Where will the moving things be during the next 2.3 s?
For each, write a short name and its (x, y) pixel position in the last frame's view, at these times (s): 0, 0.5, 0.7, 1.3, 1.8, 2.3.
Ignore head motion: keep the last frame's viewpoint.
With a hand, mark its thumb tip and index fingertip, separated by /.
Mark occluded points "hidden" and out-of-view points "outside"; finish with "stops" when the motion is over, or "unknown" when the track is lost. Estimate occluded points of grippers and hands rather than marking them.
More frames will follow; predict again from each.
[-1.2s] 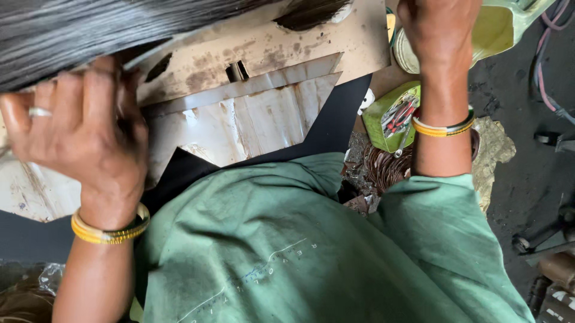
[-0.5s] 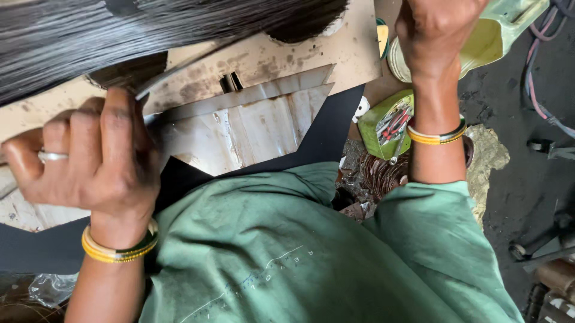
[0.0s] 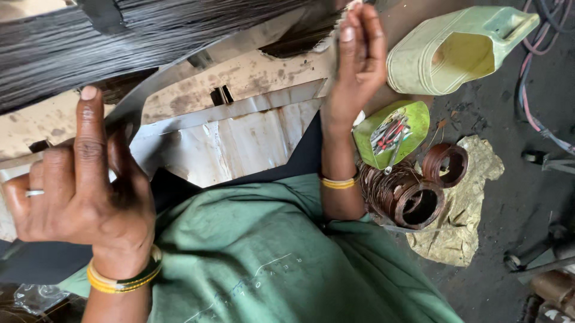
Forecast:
long thin steel lamination strip: (241, 43) (243, 45) (242, 45) (253, 48) (249, 46) (215, 45)
left hand: (117, 147)/(88, 103) (123, 158)/(105, 118) (126, 156)/(103, 118) (131, 125)/(140, 83) (110, 123)/(135, 80) (56, 107)/(68, 77)
right hand: (354, 31)/(384, 7) (337, 24)/(344, 24) (335, 28)/(345, 30) (333, 31)/(344, 35) (402, 12)/outside (380, 8)/outside

